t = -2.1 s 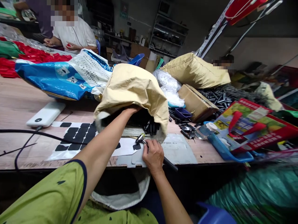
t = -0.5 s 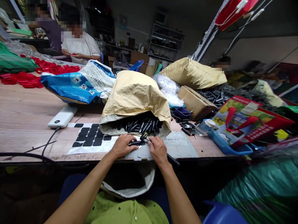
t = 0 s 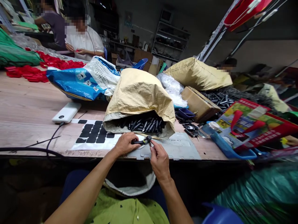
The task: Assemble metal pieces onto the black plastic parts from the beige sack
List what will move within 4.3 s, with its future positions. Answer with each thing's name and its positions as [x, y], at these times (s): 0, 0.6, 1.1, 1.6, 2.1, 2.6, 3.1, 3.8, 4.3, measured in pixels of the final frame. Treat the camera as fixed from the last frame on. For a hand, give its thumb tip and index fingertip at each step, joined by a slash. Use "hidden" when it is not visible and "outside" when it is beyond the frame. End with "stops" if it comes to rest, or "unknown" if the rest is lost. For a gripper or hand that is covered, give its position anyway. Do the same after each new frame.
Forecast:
small hammer with black handle: [156, 153] [150, 156] [163, 155] [164, 156] [164, 156] [165, 156] [164, 155] [158, 154] [153, 155]
black plastic part: hidden hidden hidden hidden hidden hidden [136, 132] [140, 142] [138, 141]
left hand: [140, 145]/[138, 142] [139, 145]/[138, 142] [136, 144]/[136, 140] [139, 142]/[138, 141] [135, 177]/[133, 177] [144, 147]/[143, 147] [137, 135]/[137, 133] [140, 145]/[140, 141] [140, 145]/[139, 142]
right hand: [154, 147]/[150, 140] [146, 148]/[142, 141] [154, 144]/[152, 140] [153, 144]/[152, 140] [154, 145]/[152, 140] [153, 145]/[152, 140] [153, 144]/[152, 140] [155, 145]/[152, 139] [148, 146]/[144, 140]

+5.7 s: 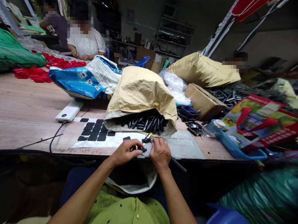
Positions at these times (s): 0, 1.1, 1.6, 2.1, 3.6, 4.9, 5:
black plastic part: hidden hidden [132, 129] [138, 141] [136, 142] hidden hidden
left hand: [142, 152]/[143, 149] [136, 119]/[131, 119] [133, 132]/[132, 130] [138, 144]/[137, 141] [135, 144]/[135, 140] [147, 165]/[146, 165] [143, 141]/[141, 141]

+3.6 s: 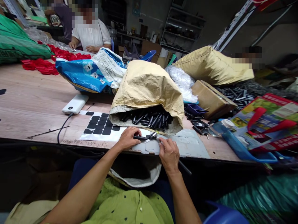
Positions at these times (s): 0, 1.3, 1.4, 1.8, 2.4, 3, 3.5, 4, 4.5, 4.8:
small hammer with black handle: [170, 154] [171, 154] [171, 154] [171, 154] [164, 152] [156, 154] [171, 155] stops
black plastic part: hidden hidden hidden [139, 122] [144, 137] [142, 136] [143, 138] [143, 138] [150, 155] hidden
left hand: [139, 140]/[140, 136] [151, 162]/[150, 161] [148, 138]/[146, 137] [138, 125]/[138, 123] [143, 139]/[143, 136] [142, 139]/[143, 134] [139, 139]/[142, 131] [138, 140]/[141, 132] [148, 156]/[149, 156] [139, 168]/[138, 168]
right hand: [163, 143]/[160, 138] [161, 144]/[160, 138] [162, 144]/[160, 138] [161, 144]/[160, 138] [162, 144]/[159, 137] [152, 144]/[147, 137] [162, 142]/[159, 137] stops

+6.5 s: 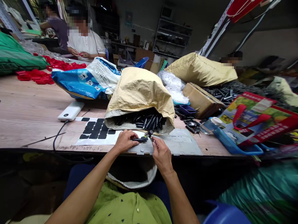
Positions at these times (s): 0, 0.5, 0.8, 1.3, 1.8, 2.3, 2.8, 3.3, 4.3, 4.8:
small hammer with black handle: [158, 151] [155, 152] [152, 154] [165, 153] [165, 152] [165, 153] [165, 153] [165, 153] [165, 153] [157, 149]
left hand: [138, 142]/[138, 138] [138, 142]/[138, 139] [138, 142]/[137, 139] [136, 143]/[136, 138] [136, 143]/[136, 140] [137, 144]/[136, 142] [132, 167]/[131, 168] [147, 129]/[146, 130] [138, 140]/[138, 137] [139, 141]/[139, 137]
right hand: [155, 142]/[152, 136] [150, 143]/[146, 137] [147, 143]/[143, 138] [156, 142]/[153, 138] [155, 142]/[153, 137] [155, 142]/[153, 137] [155, 142]/[153, 137] [155, 143]/[153, 137] [156, 142]/[153, 137] [153, 141]/[149, 136]

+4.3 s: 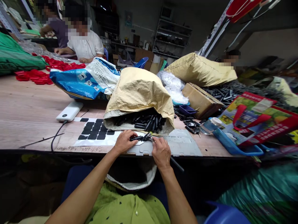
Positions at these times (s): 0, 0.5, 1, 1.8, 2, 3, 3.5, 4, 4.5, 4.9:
small hammer with black handle: [164, 154] [156, 150] [151, 154] [163, 153] stops
black plastic part: [136, 138] [139, 139] [135, 139] [135, 142] [135, 142] [137, 145] hidden hidden hidden hidden
left hand: [137, 141]/[137, 137] [138, 141]/[138, 138] [138, 142]/[138, 139] [133, 143]/[136, 140] [133, 144]/[136, 140] [138, 149]/[139, 146] [133, 171]/[133, 169] [141, 153]/[142, 154] [127, 117]/[125, 116] [135, 141]/[137, 138]
right hand: [156, 143]/[153, 137] [152, 142]/[148, 136] [146, 144]/[142, 138] [154, 143]/[152, 138] stops

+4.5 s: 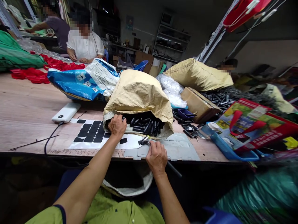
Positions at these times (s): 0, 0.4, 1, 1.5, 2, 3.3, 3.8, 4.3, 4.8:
small hammer with black handle: [162, 157] [163, 158] [157, 155] [150, 157] [148, 156] [155, 159] [156, 160] [158, 162] [160, 162]
black plastic part: hidden [134, 142] [136, 143] [133, 143] [133, 142] [132, 144] [132, 177] hidden hidden
left hand: [125, 119]/[123, 118] [133, 144]/[135, 141] [134, 146]/[135, 142] [134, 146]/[135, 142] [134, 146]/[134, 142] [131, 147]/[132, 143] [131, 179]/[133, 176] [133, 177]/[136, 175] [137, 130]/[138, 128]
right hand: [151, 147]/[150, 142] [151, 147]/[150, 142] [156, 151]/[154, 151] [150, 155]/[146, 146] [146, 154]/[143, 145] [156, 163]/[157, 152] [160, 169]/[159, 157] [161, 172]/[158, 169] [162, 172]/[159, 174]

